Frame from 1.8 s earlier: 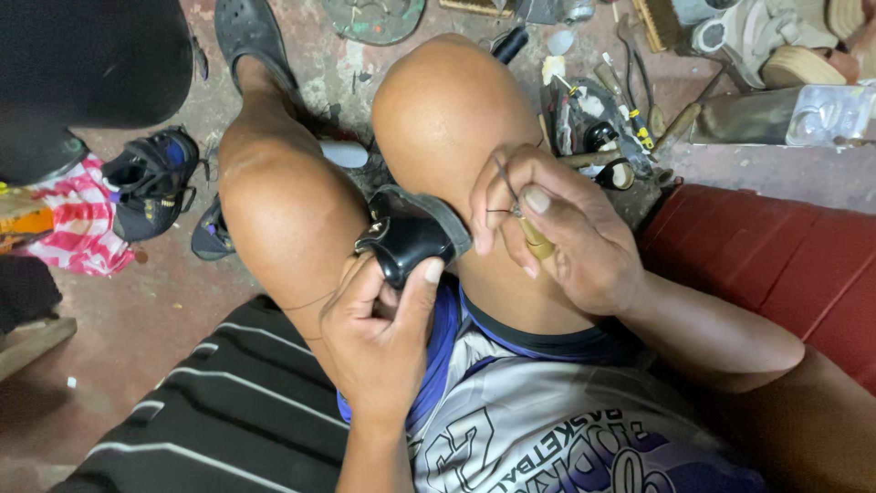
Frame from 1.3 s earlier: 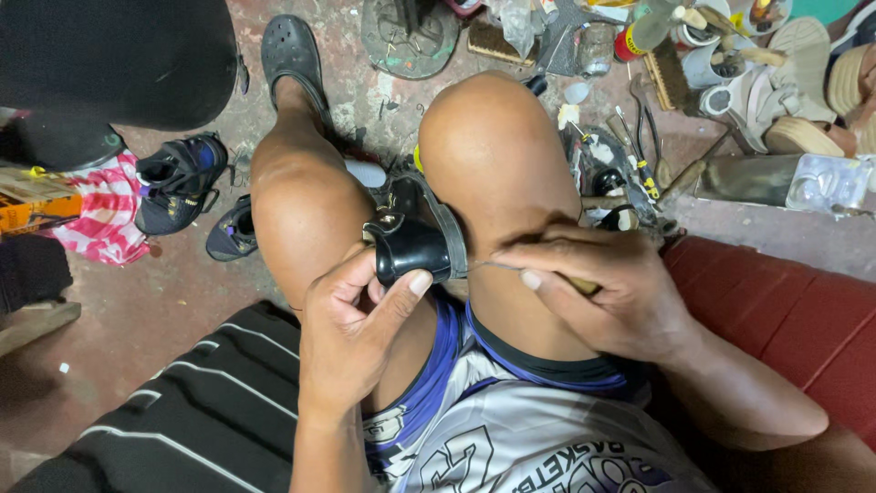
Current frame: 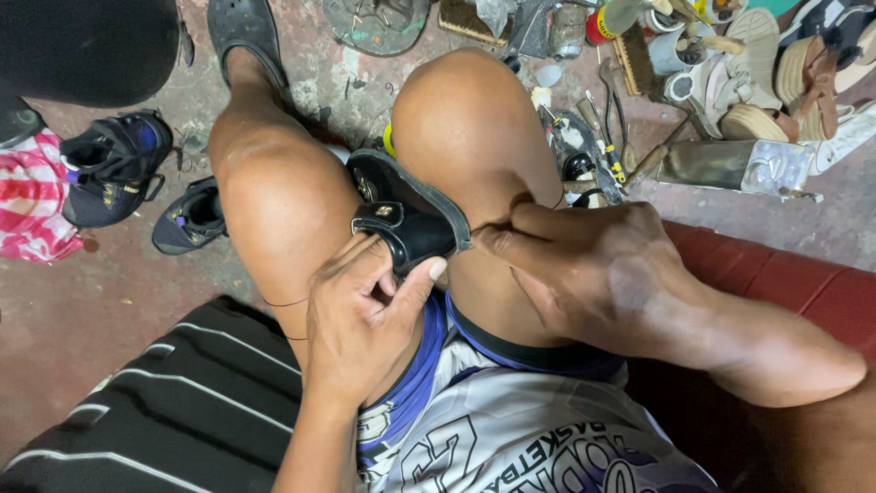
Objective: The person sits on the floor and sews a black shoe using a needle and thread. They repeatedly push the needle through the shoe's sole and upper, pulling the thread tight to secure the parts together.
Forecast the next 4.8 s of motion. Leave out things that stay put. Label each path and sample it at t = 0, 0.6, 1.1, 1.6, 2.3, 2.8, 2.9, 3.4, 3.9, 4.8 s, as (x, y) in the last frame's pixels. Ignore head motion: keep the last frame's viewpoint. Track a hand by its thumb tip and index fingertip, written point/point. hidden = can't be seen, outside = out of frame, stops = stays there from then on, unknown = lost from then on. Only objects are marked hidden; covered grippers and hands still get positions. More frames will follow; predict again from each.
small black leather strap shoe: (405, 216) (404, 211) (425, 220) (459, 207) (439, 225) (424, 235) (423, 234) (419, 242) (421, 238) (434, 226)
wooden-handled stitching awl: (495, 241) (469, 243) (537, 237) (589, 209) (567, 231) (512, 253) (510, 253) (497, 261) (526, 235) (511, 295)
black sewing thread: (282, 305) (285, 303) (353, 301) (290, 320) (298, 330) (292, 323) (292, 322) (289, 322) (492, 250) (504, 257)
left hand: (435, 265)/(406, 272) (437, 257)/(399, 273) (216, 325)/(207, 321) (403, 299)/(383, 293) (428, 271)/(434, 252) (418, 276)/(412, 302) (416, 279)/(409, 302) (401, 288)/(398, 303) (411, 282)/(404, 278) (471, 276)/(462, 271)
right hand: (520, 262)/(489, 236) (485, 244)/(491, 240) (509, 243)/(519, 232) (572, 219)/(565, 211) (549, 237)/(542, 228) (511, 252)/(515, 248) (512, 253)/(516, 248) (511, 274)/(518, 247) (507, 259)/(559, 228) (513, 305)/(546, 265)

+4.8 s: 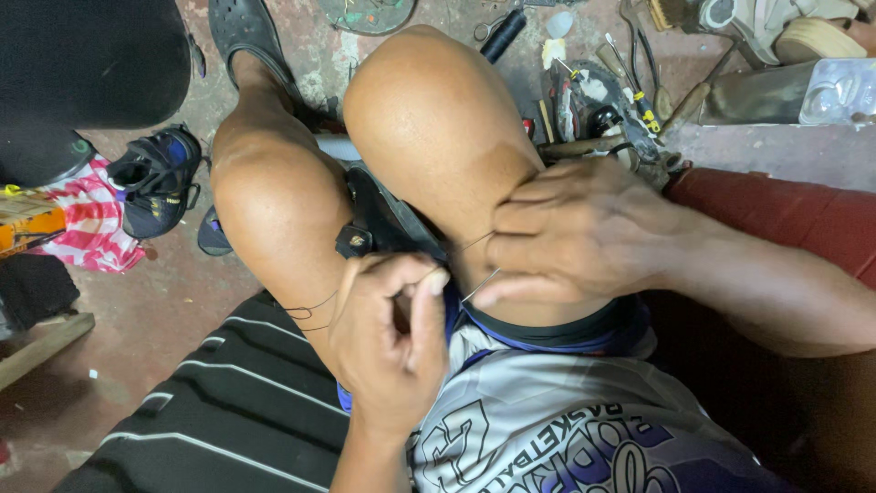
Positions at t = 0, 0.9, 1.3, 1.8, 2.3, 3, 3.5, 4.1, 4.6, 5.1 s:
small black leather strap shoe: (386, 226) (384, 223) (380, 229) (372, 225) (375, 230) (366, 227) (396, 244) (386, 241) (401, 230) (404, 225)
wooden-handled stitching awl: (485, 283) (514, 268) (515, 260) (498, 316) (569, 241) (537, 258) (519, 268) (460, 261) (495, 230) (508, 227)
black sewing thread: (468, 246) (472, 251) (471, 252) (459, 257) (486, 267) (469, 226) (467, 234) (498, 174) (357, 319) (363, 312)
left hand: (433, 271)/(419, 267) (431, 258)/(420, 249) (456, 279)/(449, 264) (439, 271)/(425, 270) (445, 289)/(442, 239) (489, 295)/(399, 192) (482, 288)/(368, 186) (380, 302)/(361, 302) (358, 318)/(328, 303) (288, 324)/(287, 374)
right hand: (488, 293)/(519, 248) (516, 283)/(535, 254) (517, 272)/(531, 246) (493, 317)/(506, 287) (529, 276)/(534, 263) (653, 86)/(659, 76) (535, 261)/(497, 226) (435, 303)/(418, 231) (455, 271)/(439, 211) (458, 266)/(446, 206)

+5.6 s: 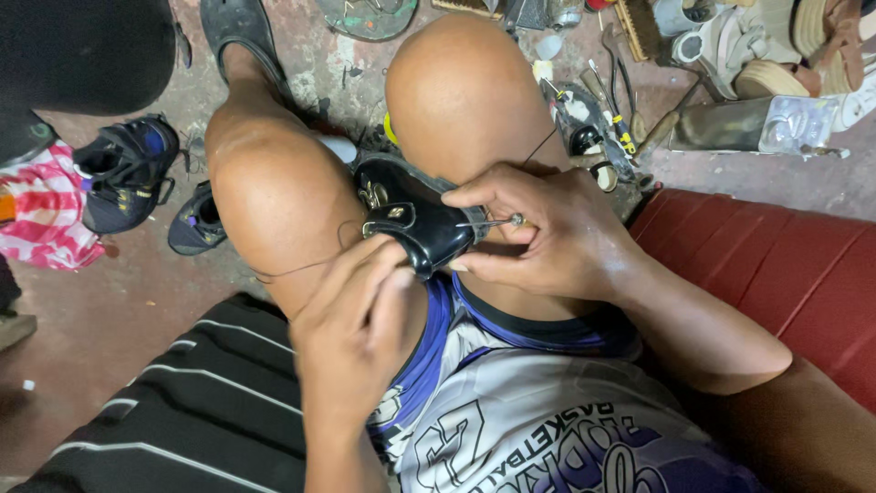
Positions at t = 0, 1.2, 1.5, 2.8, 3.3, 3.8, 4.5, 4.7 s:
small black leather strap shoe: (415, 215) (417, 218) (423, 219) (421, 223) (406, 222) (392, 217) (385, 210) (386, 208)
wooden-handled stitching awl: (515, 219) (555, 233) (588, 236) (536, 209) (551, 201) (600, 148) (516, 250) (520, 247)
black sewing thread: (308, 266) (307, 261) (514, 243) (553, 152) (482, 224) (488, 181) (500, 178) (500, 178)
left hand: (380, 274)/(380, 255) (402, 257)/(407, 256) (422, 255)/(423, 257) (416, 268)/(372, 296) (394, 261)/(403, 272) (416, 258)/(407, 248) (406, 259)/(396, 261) (410, 259)/(396, 262)
right hand: (464, 263)/(455, 199) (548, 258)/(553, 224) (574, 254)/(583, 242) (502, 222)/(529, 240) (534, 173)/(539, 213) (598, 154)/(562, 137) (491, 249)/(459, 230) (492, 246)/(458, 227)

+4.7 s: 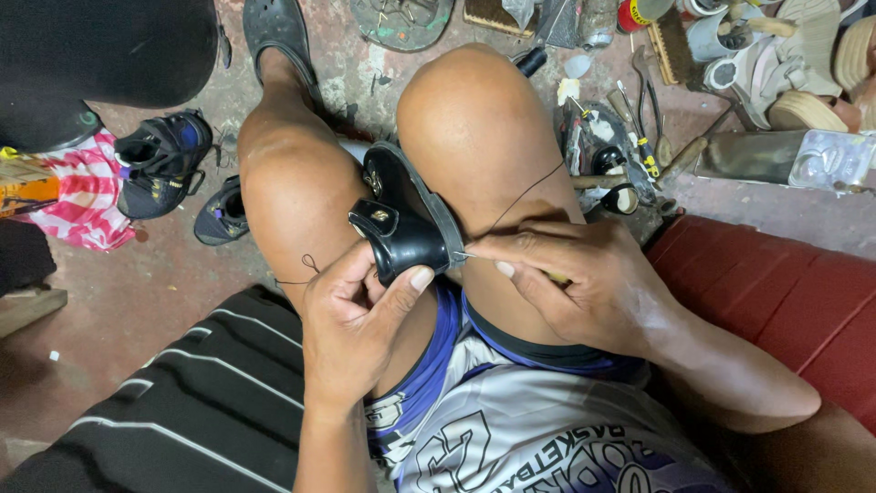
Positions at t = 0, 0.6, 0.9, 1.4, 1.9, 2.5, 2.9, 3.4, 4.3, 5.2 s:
small black leather strap shoe: (407, 219) (408, 212) (403, 207) (418, 221) (463, 215) (430, 224) (437, 218) (444, 214) (435, 218) (435, 218)
wooden-handled stitching awl: (537, 268) (496, 243) (490, 249) (548, 241) (612, 216) (562, 239) (516, 256) (526, 254) (628, 205) (567, 254)
black sewing thread: (523, 196) (523, 196) (523, 196) (341, 279) (306, 322) (312, 292) (318, 286) (321, 277) (543, 235) (496, 295)
left hand: (426, 271)/(412, 272) (450, 270)/(429, 251) (450, 269)/(427, 261) (328, 311)/(329, 319) (439, 318)/(411, 298) (417, 269)/(423, 250) (438, 280)/(435, 302) (436, 286)/(429, 300) (410, 300)/(380, 286) (480, 303)/(471, 297)
right hand: (508, 264)/(477, 244) (531, 278)/(496, 237) (518, 257)/(502, 245) (522, 249)/(526, 240) (586, 225)/(585, 230) (540, 247)/(533, 236) (528, 262)/(534, 253) (551, 269)/(536, 247) (598, 237)/(668, 207) (520, 321)/(517, 254)

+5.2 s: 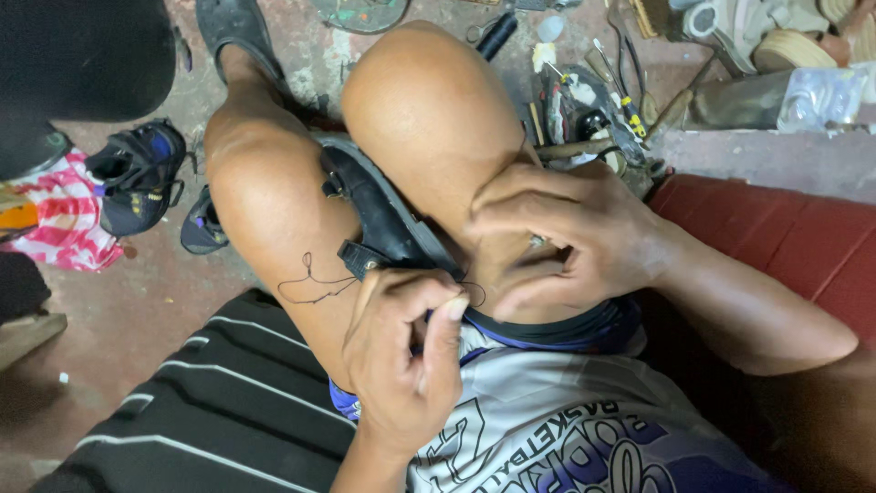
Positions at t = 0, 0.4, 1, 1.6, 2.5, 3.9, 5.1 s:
small black leather strap shoe: (389, 219) (389, 219) (389, 219) (386, 211) (410, 218) (416, 216) (405, 226)
wooden-handled stitching awl: (538, 242) (578, 247) (545, 271) (515, 293) (542, 235) (525, 246) (558, 268)
black sewing thread: (468, 290) (506, 283) (488, 239) (494, 303) (308, 289) (306, 279) (312, 274)
left hand: (452, 300)/(442, 295) (451, 310)/(445, 264) (514, 319)/(416, 215) (507, 305)/(422, 216) (385, 284)/(368, 295) (436, 268)/(440, 242) (416, 265)/(393, 291)
right hand: (495, 314)/(487, 246) (545, 294)/(554, 282) (664, 74)/(673, 71) (521, 293)/(489, 244) (493, 272)/(475, 198) (470, 282)/(458, 205) (531, 311)/(512, 196)

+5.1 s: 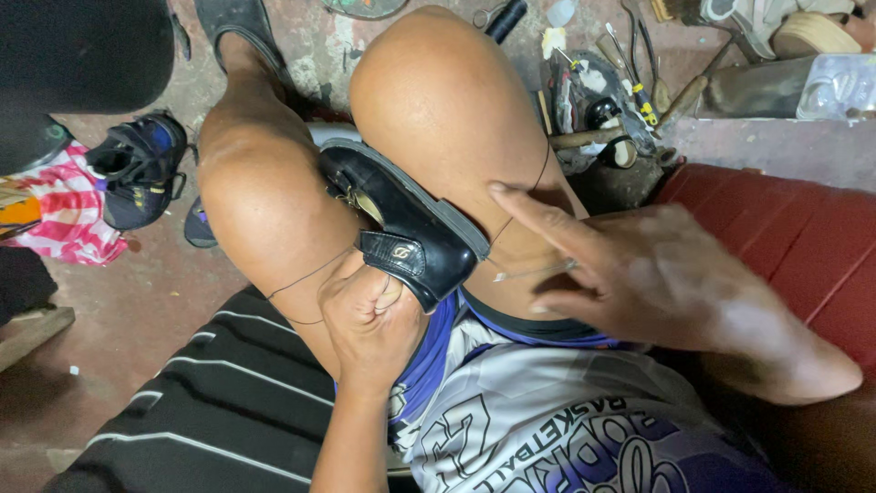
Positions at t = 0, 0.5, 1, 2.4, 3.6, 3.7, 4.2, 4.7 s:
small black leather strap shoe: (405, 226) (408, 220) (411, 225) (394, 232) (380, 200) (380, 197) stops
wooden-handled stitching awl: (564, 266) (487, 246) (523, 238) (568, 202) (508, 262) (509, 258) (474, 234) (459, 244)
black sewing thread: (312, 274) (309, 274) (312, 273) (504, 206) (289, 290) stops
left hand: (417, 264)/(394, 291) (371, 266)/(375, 300) (409, 291)/(393, 281) (440, 293)/(423, 285) (425, 268)/(404, 240) (429, 265)/(406, 243) (442, 261)/(414, 251) (442, 260)/(414, 260)
right hand: (536, 310)/(516, 191) (452, 294)/(451, 204) (485, 278)/(488, 207) (565, 204)/(535, 196) (505, 265)/(458, 236) (508, 263)/(464, 233) (511, 263)/(479, 227) (467, 245)/(487, 242)

